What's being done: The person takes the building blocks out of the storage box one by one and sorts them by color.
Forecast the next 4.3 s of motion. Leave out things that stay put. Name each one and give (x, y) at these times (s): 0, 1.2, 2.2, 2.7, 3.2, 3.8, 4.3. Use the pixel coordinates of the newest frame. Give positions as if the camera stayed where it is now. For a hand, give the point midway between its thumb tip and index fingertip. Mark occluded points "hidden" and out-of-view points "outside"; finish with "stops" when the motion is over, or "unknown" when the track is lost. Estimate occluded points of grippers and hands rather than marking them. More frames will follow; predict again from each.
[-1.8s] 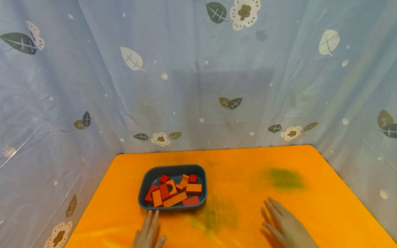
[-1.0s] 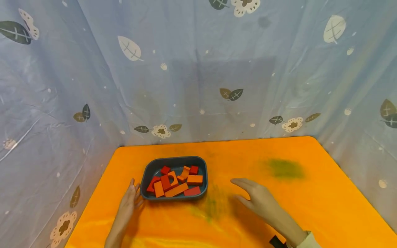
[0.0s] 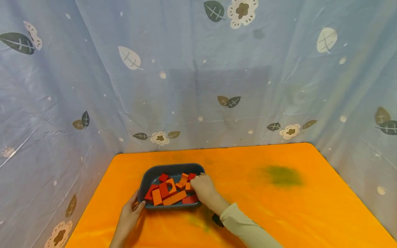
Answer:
orange rectangular block: (189, 187) (214, 171) (225, 178) stops
right hand: (197, 190) (217, 171) (229, 178) (201, 182) (182, 193) stops

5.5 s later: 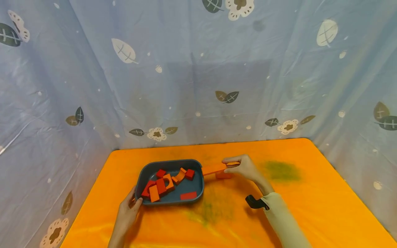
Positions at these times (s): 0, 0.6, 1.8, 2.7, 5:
long orange plank block: (214, 169) (245, 169) (244, 176) stops
right hand: (224, 167) (256, 168) (242, 166) (181, 175) unknown

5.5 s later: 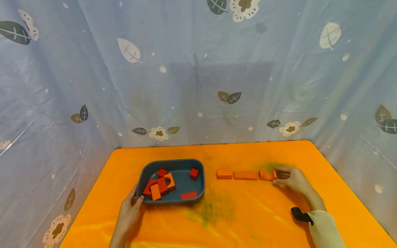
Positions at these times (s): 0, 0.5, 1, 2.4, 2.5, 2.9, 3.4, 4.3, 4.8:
orange arch block: (171, 181) (171, 181) (171, 181) (179, 185) (180, 184) (186, 176) (219, 167) (287, 167) (288, 173)
right hand: (274, 174) (246, 168) (200, 175) (181, 183) (182, 182) (190, 174) (223, 166) (295, 168) unknown

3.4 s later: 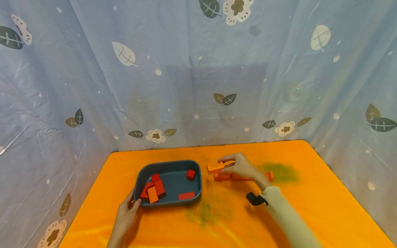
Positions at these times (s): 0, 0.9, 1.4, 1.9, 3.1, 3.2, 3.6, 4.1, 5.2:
orange arch block: (216, 168) (283, 167) (284, 171) (284, 176) stops
orange rectangular block: (153, 195) (153, 195) (153, 195) (153, 195) (153, 195) (153, 195) (152, 192) (152, 193) (174, 183)
right hand: (220, 167) (290, 167) unknown

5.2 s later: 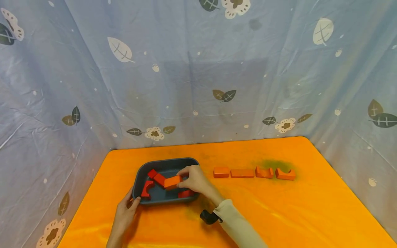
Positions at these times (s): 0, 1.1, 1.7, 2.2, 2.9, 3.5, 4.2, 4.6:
orange rectangular block: (172, 182) (250, 171) (300, 170) (305, 176) stops
right hand: (177, 182) (258, 171) (311, 171) (315, 178) (308, 168) (227, 175) (186, 193) (188, 192)

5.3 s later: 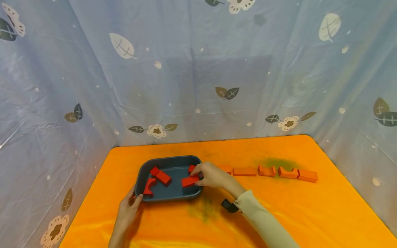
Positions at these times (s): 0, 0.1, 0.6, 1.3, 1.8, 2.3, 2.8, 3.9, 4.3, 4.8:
flat red rectangular block: (190, 180) (193, 179) (213, 172) (224, 185) stops
small red cube: (192, 169) (192, 169) (192, 169) (192, 169) (192, 169) hidden hidden (236, 174) (239, 180) (239, 181)
right hand: (193, 182) (196, 181) (217, 175) (228, 187) (209, 174) (192, 176) (191, 175) (237, 174) (241, 182) (239, 178)

